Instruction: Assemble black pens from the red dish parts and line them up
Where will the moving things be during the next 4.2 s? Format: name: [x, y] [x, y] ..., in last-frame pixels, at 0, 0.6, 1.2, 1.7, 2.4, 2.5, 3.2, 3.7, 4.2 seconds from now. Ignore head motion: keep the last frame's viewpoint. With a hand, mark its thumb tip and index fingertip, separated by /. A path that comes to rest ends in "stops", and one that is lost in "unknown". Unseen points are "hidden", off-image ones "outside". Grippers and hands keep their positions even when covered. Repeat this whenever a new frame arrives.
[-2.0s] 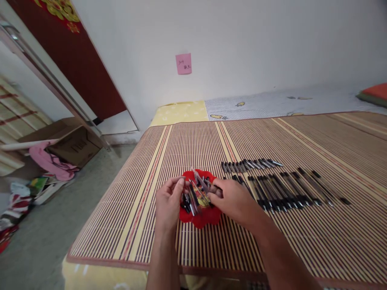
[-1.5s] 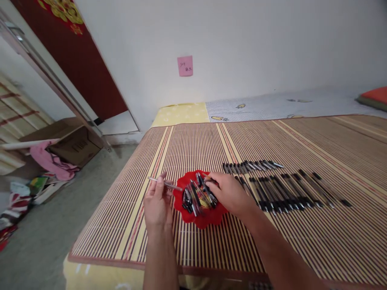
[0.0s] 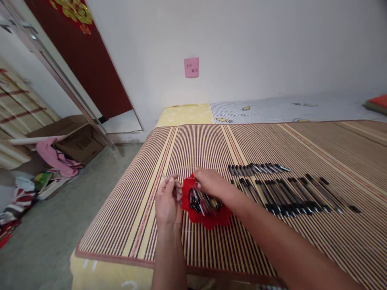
clear pen barrel: [171, 183] [200, 183] [204, 182] [204, 183] [216, 191] [218, 191] [212, 187] [209, 187] [188, 188]
black ink refill: hidden [209, 183] [237, 176] [239, 175] [237, 185] [237, 184] [221, 168] [216, 168] [197, 168]
left hand: [178, 177]/[177, 175] [216, 184]/[212, 185] [220, 186]/[214, 182] [222, 186]/[213, 182] [235, 197]/[230, 193] [237, 198]/[233, 193] [228, 189]/[220, 184] [225, 188]/[216, 184] [204, 182]/[200, 182]
right hand: [200, 182]/[198, 181] [219, 182]/[215, 186] [248, 166]/[235, 171] [247, 166]/[234, 170] [235, 168]/[235, 182] [234, 168]/[236, 184] [222, 177]/[217, 181] [235, 176]/[227, 176] [217, 194]/[216, 200]

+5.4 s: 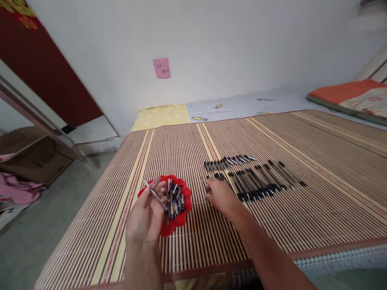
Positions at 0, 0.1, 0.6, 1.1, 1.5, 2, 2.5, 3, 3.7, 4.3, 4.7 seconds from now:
clear pen barrel: [155, 195] [156, 193] [126, 198] [116, 200] [113, 204] [113, 204] [114, 203] [125, 197] [153, 187] [158, 184] [158, 184]
left hand: [151, 186]/[158, 176] [152, 187]/[157, 177] [120, 194]/[122, 188] [106, 200]/[109, 201] [101, 202]/[103, 206] [103, 202]/[104, 204] [105, 201]/[106, 202] [116, 194]/[117, 197] [149, 183]/[144, 188] [156, 183]/[152, 184] [156, 183]/[154, 181]
right hand: [209, 196]/[208, 193] [210, 196]/[208, 193] [210, 173]/[212, 177] [191, 194]/[188, 197] [160, 209]/[155, 214] [164, 207]/[162, 209] [161, 215]/[155, 217] [156, 214]/[151, 215] [178, 191]/[176, 189] [181, 185]/[180, 183] [184, 181]/[183, 192]

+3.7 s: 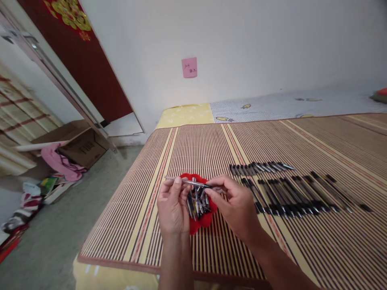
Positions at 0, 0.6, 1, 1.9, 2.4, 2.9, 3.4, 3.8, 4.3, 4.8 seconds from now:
clear pen barrel: [183, 181] [189, 179] [190, 179] [137, 198] [139, 197] [145, 195] [146, 194] [146, 195] [151, 194] [173, 198]
black pen tip section: [209, 187] [214, 182] [213, 181] [148, 211] [152, 209] [157, 206] [158, 207] [158, 208] [161, 207] [175, 218]
small black pen cap: hidden hidden hidden hidden hidden hidden hidden hidden [202, 193] [209, 185]
left hand: [181, 177]/[175, 181] [188, 178]/[183, 179] [188, 178]/[185, 176] [130, 189]/[134, 185] [131, 189]/[136, 184] [135, 187]/[139, 183] [138, 185]/[142, 182] [139, 185]/[142, 182] [143, 185]/[147, 180] [172, 180]/[175, 176]
right hand: [209, 189]/[206, 187] [213, 183]/[210, 181] [216, 180]/[213, 191] [187, 198]/[182, 202] [184, 202]/[183, 203] [194, 194]/[192, 197] [205, 197]/[202, 204] [201, 187]/[194, 194] [206, 191]/[205, 199] [209, 189]/[208, 188]

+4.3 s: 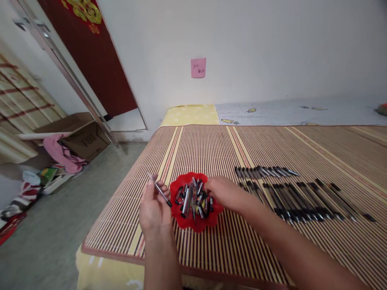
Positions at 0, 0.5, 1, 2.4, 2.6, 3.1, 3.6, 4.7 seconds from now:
clear pen barrel: [159, 189] [183, 195] [239, 190] [249, 205] [248, 205] [266, 191] [251, 198] hidden
black pen tip section: [169, 203] [185, 214] hidden hidden hidden [257, 207] [254, 215] hidden
small black pen cap: [208, 193] [217, 185] [249, 180] [250, 191] [246, 191] [274, 172] [246, 179] hidden
left hand: [152, 180]/[156, 175] [183, 176]/[184, 173] [239, 192]/[239, 193] [251, 192]/[239, 200] [247, 193]/[236, 200] [236, 188]/[232, 182] [197, 177]/[194, 175] [143, 183]/[146, 183]
right hand: [212, 190]/[210, 198] [216, 188]/[215, 188] [248, 182]/[242, 177] [251, 186]/[243, 187] [248, 185]/[241, 187] [270, 176]/[262, 177] [244, 182]/[241, 178] [229, 191]/[223, 192]

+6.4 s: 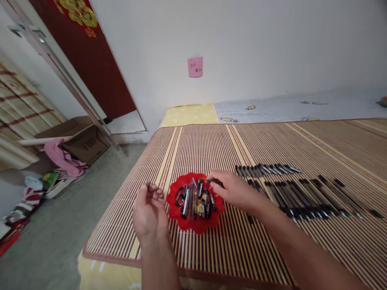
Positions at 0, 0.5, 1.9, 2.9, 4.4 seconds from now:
clear pen barrel: hidden [195, 183] [203, 182] [165, 187] [158, 190]
left hand: [147, 184]/[149, 185] [147, 184]/[149, 185] [207, 184]/[206, 180] [162, 183]/[162, 183] [158, 181]/[159, 182]
right hand: [212, 181]/[210, 187] [204, 185]/[201, 190] [205, 190]/[204, 186] [252, 167]/[245, 183] [187, 199]/[185, 203]

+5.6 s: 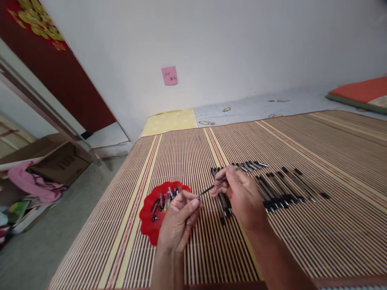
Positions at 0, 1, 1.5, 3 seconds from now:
clear pen barrel: [183, 199] [183, 198] [188, 199] [157, 201]
left hand: [200, 199]/[194, 199] [198, 198]/[196, 200] [200, 197]/[200, 205] [154, 195]/[157, 190]
right hand: [227, 166]/[217, 178] [214, 173]/[214, 179] [211, 177]/[213, 186] [214, 202]/[209, 200]

